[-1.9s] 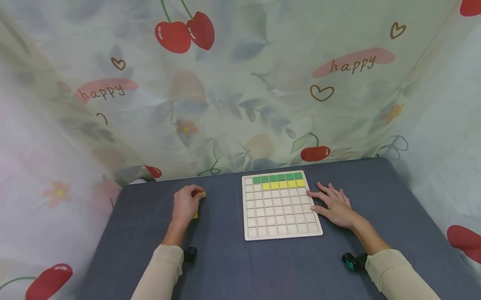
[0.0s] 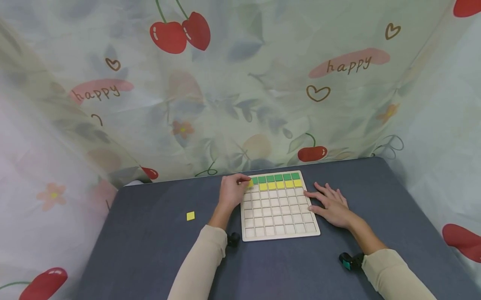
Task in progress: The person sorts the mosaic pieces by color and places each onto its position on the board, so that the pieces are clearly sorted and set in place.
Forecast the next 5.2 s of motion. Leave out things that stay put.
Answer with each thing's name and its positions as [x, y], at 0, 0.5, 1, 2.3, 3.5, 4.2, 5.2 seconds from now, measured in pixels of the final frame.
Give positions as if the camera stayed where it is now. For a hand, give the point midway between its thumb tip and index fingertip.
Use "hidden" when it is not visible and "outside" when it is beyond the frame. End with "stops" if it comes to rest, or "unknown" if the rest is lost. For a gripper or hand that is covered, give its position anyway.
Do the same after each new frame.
left hand: [249, 179] [254, 182] [255, 183] [250, 180] [235, 190] [215, 197] [195, 208]

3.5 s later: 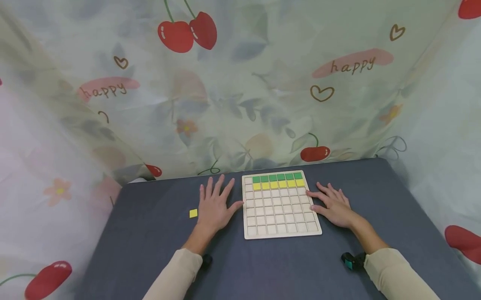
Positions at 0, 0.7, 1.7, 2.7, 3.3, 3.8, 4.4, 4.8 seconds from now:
yellow square mosaic tile: [193, 213] [193, 213] [193, 213] [196, 214] [202, 197] [215, 188] [233, 183] [240, 184]
left hand: [238, 189] [218, 195] [198, 206] [198, 212] [206, 197] [216, 187] [232, 180] [241, 180]

